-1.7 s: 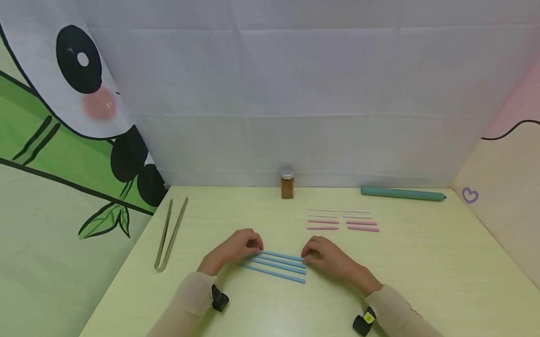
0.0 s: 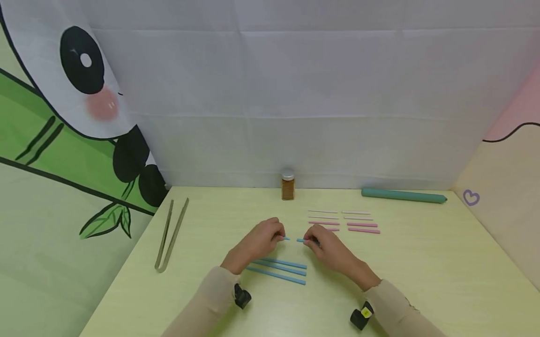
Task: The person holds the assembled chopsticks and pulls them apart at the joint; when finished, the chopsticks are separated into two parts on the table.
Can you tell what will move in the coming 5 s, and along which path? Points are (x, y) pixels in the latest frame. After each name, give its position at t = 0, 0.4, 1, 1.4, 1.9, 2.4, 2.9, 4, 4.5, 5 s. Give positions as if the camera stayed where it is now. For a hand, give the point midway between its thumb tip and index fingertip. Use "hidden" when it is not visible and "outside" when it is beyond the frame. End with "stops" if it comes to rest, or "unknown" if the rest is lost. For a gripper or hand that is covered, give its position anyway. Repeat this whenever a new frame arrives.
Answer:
blue chopstick tip half: (277, 238) (259, 229) (299, 231) (319, 237) (325, 237) (325, 235) (325, 235) (316, 246) stops
blue chopstick handle half: (310, 242) (342, 238) (365, 238) (365, 239) (365, 238) (365, 237) (365, 236) (362, 247) stops
blue chopstick tip half: (264, 259) (264, 259) (264, 259) (264, 259) (264, 259) (264, 259) (264, 259) (264, 259) (248, 267) (246, 262)
blue chopstick handle half: (291, 264) (291, 264) (291, 264) (291, 264) (291, 264) (291, 264) (291, 264) (291, 264) (266, 283) (264, 277)
left hand: (273, 236) (258, 228) (295, 231) (311, 235) (316, 236) (316, 234) (317, 234) (257, 243) (249, 259) (248, 255)
right hand: (300, 241) (328, 237) (353, 238) (355, 237) (355, 236) (353, 236) (353, 235) (307, 250) (292, 269) (292, 266)

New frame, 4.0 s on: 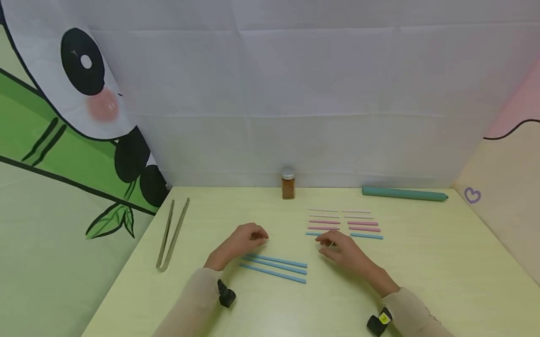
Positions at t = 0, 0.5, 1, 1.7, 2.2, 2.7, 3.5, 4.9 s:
blue chopstick tip half: (261, 257) (257, 259) (255, 255) (275, 251) (280, 252) (243, 236) (301, 242) (323, 248)
blue chopstick handle half: (291, 263) (284, 267) (284, 261) (301, 256) (307, 257) (353, 246) (368, 246) (366, 249)
left hand: (260, 239) (252, 255) (252, 252) (280, 250) (284, 250) (247, 233) (297, 239) (318, 244)
right hand: (310, 245) (296, 263) (295, 261) (290, 252) (295, 252) (334, 242) (359, 243) (355, 246)

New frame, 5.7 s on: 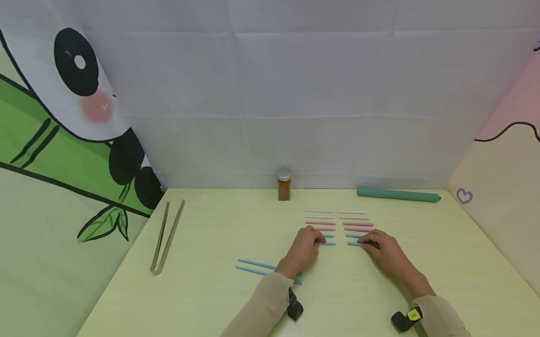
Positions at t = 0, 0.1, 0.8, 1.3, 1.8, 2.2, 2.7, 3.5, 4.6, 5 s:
blue chopstick tip half: (321, 244) (322, 245) (328, 234) stops
blue chopstick handle half: (363, 244) (362, 245) (364, 233) stops
blue chopstick tip half: (254, 263) (254, 263) (254, 263) (254, 263) (261, 266) (262, 265) (269, 253) (280, 242) (245, 217) (274, 221)
blue chopstick handle half: (288, 270) (288, 270) (288, 270) (288, 270) (289, 269) (290, 268) (298, 256) (308, 248) (366, 223) (372, 227)
left hand: (314, 242) (314, 242) (295, 234) (260, 240) (254, 258) (254, 258) (269, 251) (280, 247) (234, 227) (259, 232)
right hand: (352, 244) (351, 244) (335, 241) (311, 246) (291, 265) (292, 267) (288, 254) (292, 250) (345, 229) (357, 232)

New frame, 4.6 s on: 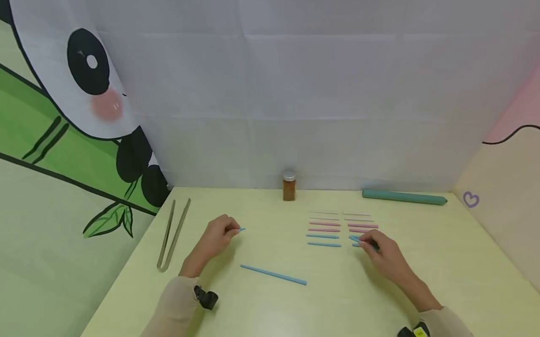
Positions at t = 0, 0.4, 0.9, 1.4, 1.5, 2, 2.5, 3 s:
blue chopstick tip half: (233, 231) (259, 240) (300, 247) (324, 253) (325, 253) (328, 253) (329, 253) hidden
blue chopstick handle half: (366, 243) (374, 247) (374, 253) (369, 254) (369, 254) (368, 254) (368, 255) hidden
left hand: (234, 231) (259, 239) (294, 245) (317, 250) (318, 251) stops
right hand: (348, 242) (362, 247) (363, 251) (359, 252) stops

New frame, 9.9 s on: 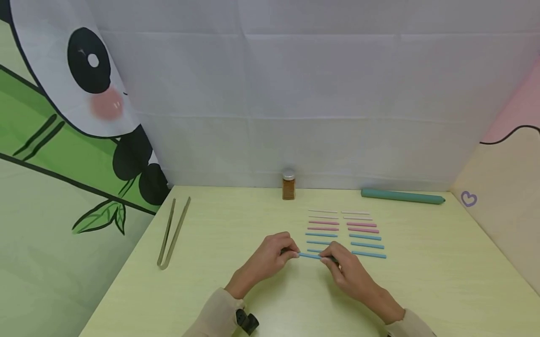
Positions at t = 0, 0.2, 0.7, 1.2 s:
blue chopstick tip half: (293, 254) (294, 253) (223, 232) (278, 258)
blue chopstick handle half: (325, 259) (327, 259) (406, 254) (394, 277)
right hand: (312, 258) (318, 256) (397, 254) (374, 271)

